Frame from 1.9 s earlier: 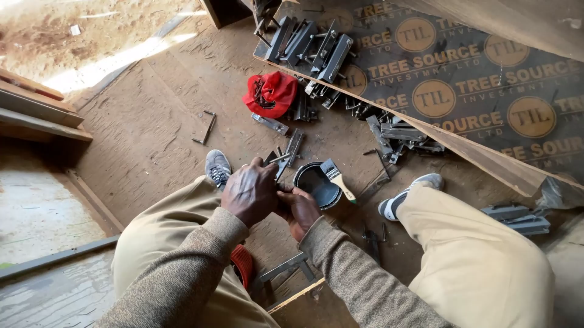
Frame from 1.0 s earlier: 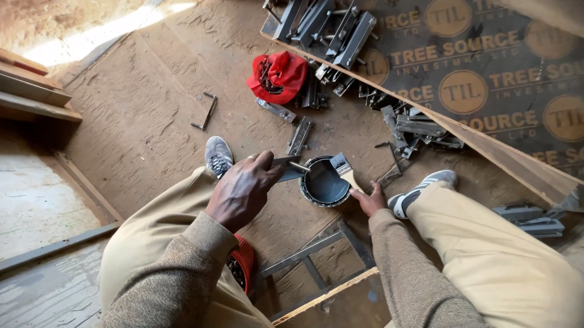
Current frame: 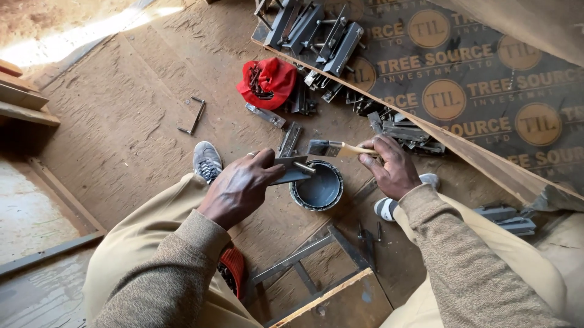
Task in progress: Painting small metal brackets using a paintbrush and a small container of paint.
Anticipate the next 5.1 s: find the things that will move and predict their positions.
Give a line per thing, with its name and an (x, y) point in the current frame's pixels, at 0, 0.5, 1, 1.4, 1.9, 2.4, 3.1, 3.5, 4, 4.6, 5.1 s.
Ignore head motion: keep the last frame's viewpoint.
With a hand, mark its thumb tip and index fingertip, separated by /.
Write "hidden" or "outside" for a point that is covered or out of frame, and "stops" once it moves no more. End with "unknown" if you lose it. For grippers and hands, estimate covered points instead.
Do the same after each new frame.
wooden-handled paintbrush: (343, 149) (328, 148) (330, 141) (327, 146) (331, 144) (326, 139) (331, 140) (333, 138) (337, 132) (349, 128) (324, 136)
grey angle bracket with bolts: (285, 170) (289, 162) (283, 154) (289, 161) (290, 158) (286, 157) (289, 153) (288, 149) (288, 152) (279, 143) (282, 139)
left hand: (258, 177)/(277, 174) (260, 175)/(277, 173) (259, 171)/(269, 166) (263, 176)/(276, 169) (267, 178)/(275, 171) (268, 174)/(270, 169) (264, 170)/(275, 167) (262, 168)/(273, 164) (266, 173)/(275, 169) (262, 141)/(275, 144) (268, 137)/(281, 138)
right hand: (360, 156)/(361, 148) (346, 155)/(344, 148) (348, 147)/(348, 141) (348, 147)/(347, 142) (350, 146)/(352, 139) (345, 143)/(347, 137) (350, 139)/(349, 134) (351, 139)/(353, 136) (358, 135)/(359, 126) (368, 135)/(371, 129) (347, 138)/(348, 133)

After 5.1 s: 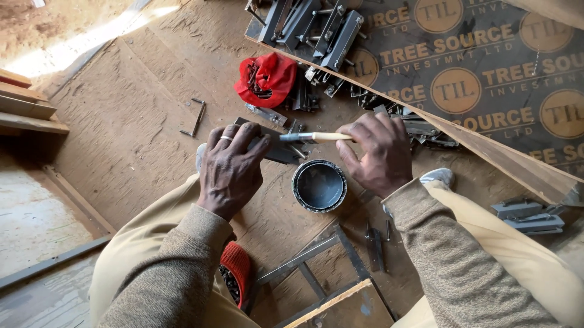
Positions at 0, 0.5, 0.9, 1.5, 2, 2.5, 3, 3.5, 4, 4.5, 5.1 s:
wooden-handled paintbrush: (318, 137) (349, 114) (356, 96) (325, 125) (340, 122) (346, 117) (341, 115) (344, 115) (347, 129) (333, 129) (335, 127)
grey angle bracket with bolts: (268, 146) (255, 116) (258, 128) (287, 144) (303, 139) (316, 136) (312, 137) (308, 135) (276, 120) (250, 110) (244, 121)
left hand: (253, 144)/(267, 145) (228, 116)/(237, 113) (245, 122)/(250, 124) (269, 140)/(276, 143) (267, 143)/(268, 139) (268, 151)/(266, 163) (283, 159)/(299, 166) (286, 154)/(299, 151) (243, 130)/(255, 137) (214, 112)/(223, 119) (205, 116)/(212, 116)
right hand: (341, 140)/(343, 134) (362, 124)/(369, 125) (350, 119)/(358, 130) (312, 158)/(316, 166) (321, 150)/(322, 160) (328, 142)/(329, 152) (324, 143)/(328, 153) (322, 140)/(324, 150) (345, 141)/(340, 157) (343, 136)/(358, 145) (346, 133)/(361, 141)

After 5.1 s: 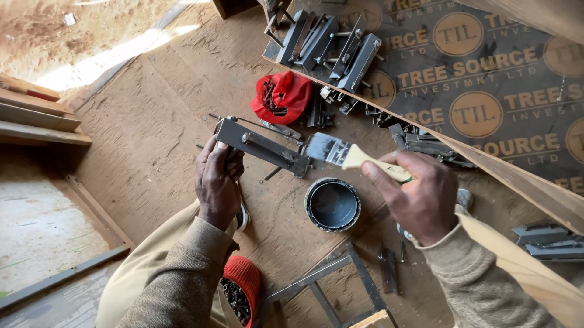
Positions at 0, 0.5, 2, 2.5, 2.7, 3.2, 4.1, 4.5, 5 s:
wooden-handled paintbrush: (354, 158) (331, 184) (326, 186) (357, 157) (353, 156) (345, 163) (335, 189) (310, 224) (342, 184)
grey angle bracket with bolts: (263, 148) (261, 157) (267, 149) (261, 147) (264, 151) (272, 160) (268, 153) (260, 149) (261, 148)
left hand: (226, 143)/(232, 142) (224, 145)/(228, 149) (235, 146)/(229, 159) (229, 147)/(222, 159) (236, 157)/(226, 164) (244, 150)/(236, 159) (235, 144)/(226, 160) stops
right hand: (366, 165)/(380, 172) (345, 187)/(361, 190) (336, 192)/(352, 195) (374, 169)/(379, 160) (374, 169)/(372, 161) (371, 156)/(361, 155) (334, 214)/(339, 208) (306, 245)/(310, 246) (365, 176)/(365, 186)

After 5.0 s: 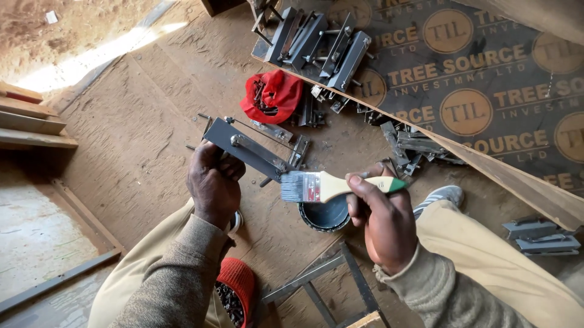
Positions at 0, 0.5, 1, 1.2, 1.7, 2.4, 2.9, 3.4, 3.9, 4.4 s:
wooden-handled paintbrush: (332, 186) (336, 170) (333, 181) (356, 181) (352, 176) (315, 186) (312, 194) (332, 165) (349, 197) (325, 198)
grey angle bracket with bolts: (250, 150) (251, 150) (250, 152) (251, 152) (256, 152) (258, 154) (259, 156) (266, 171) (263, 176) (258, 172)
left hand: (220, 149)/(214, 163) (220, 145)/(216, 157) (218, 145)/(214, 154) (219, 146)/(215, 155) (222, 143)/(217, 152) (229, 150)/(216, 162) (231, 152)/(220, 164) (237, 156)/(233, 162) (238, 160)/(236, 170) (232, 159)/(233, 160)
right hand: (355, 178)/(355, 188) (356, 167)/(362, 173) (349, 176)/(352, 185) (376, 169)/(376, 179) (374, 167)/(374, 177) (329, 207)/(333, 199) (320, 208)/(327, 205) (356, 169)/(350, 166) (359, 182)/(362, 187) (339, 191)/(346, 199)

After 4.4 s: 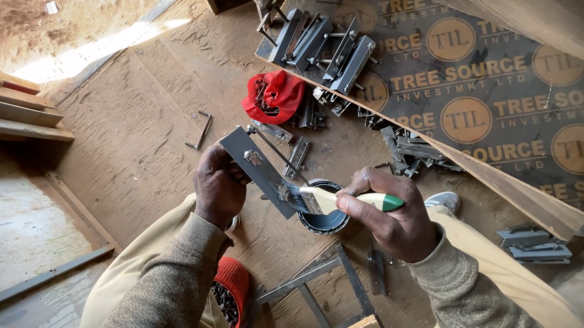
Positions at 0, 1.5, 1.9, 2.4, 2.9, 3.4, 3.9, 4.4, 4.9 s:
wooden-handled paintbrush: (328, 200) (425, 157) (545, 109) (561, 107) (543, 114) (517, 111) (431, 129) (394, 141) (395, 139)
grey angle bracket with bolts: (260, 172) (303, 149) (379, 70) (387, 60) (379, 71) stops
U-shaped metal bolt piece: (203, 131) (203, 131) (203, 131) (203, 131) (203, 131) (203, 131) (203, 131) (212, 139) (256, 129)
left hand: (233, 158)/(235, 159) (293, 143)/(293, 163) (372, 79)/(378, 86) (369, 78)/(371, 81) (361, 100)/(362, 112) (347, 136)/(345, 150) (226, 157)/(221, 165) (223, 153)/(218, 148) (272, 124)/(265, 137)
right hand: (341, 193)/(348, 202) (454, 142)/(450, 152) outside/(576, 109) outside outside/(574, 117) (565, 104)/(546, 113) (467, 119)/(457, 127) (423, 129)/(414, 134) (422, 127)/(418, 131)

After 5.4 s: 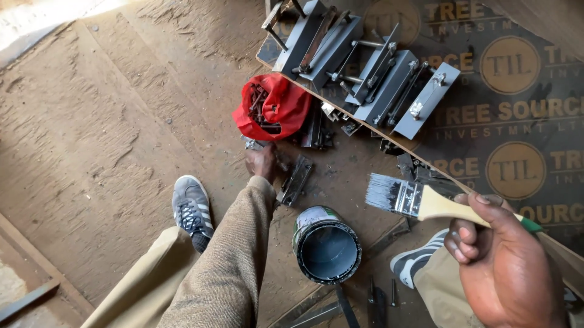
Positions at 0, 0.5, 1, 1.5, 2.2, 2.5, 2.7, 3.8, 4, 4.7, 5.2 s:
wooden-handled paintbrush: (436, 205) (436, 203) (421, 218) (515, 215) outside outside outside outside (561, 251) (509, 254) (479, 255)
metal angle bracket with two holes: (266, 150) (243, 191) (318, 202) (520, 267) outside outside outside outside outside outside outside
U-shaped metal bolt piece: (237, 169) (229, 190) (281, 188) (449, 254) (511, 183) (487, 154) (496, 160) stops
left hand: (271, 145)/(268, 154) (242, 192)/(232, 188) (292, 191)/(289, 190) (455, 249)/(436, 263) (531, 203)/(526, 194) (525, 177)/(521, 166) outside/(556, 189) outside outside (491, 315)/(456, 306) (332, 303)/(317, 307)
right hand: (478, 200)/(472, 204) (481, 195)/(470, 199) (393, 247)/(394, 231) (473, 246)/(481, 233) outside outside outside outside/(582, 230) outside/(538, 240) (502, 297)/(480, 302) (449, 272)/(445, 252)

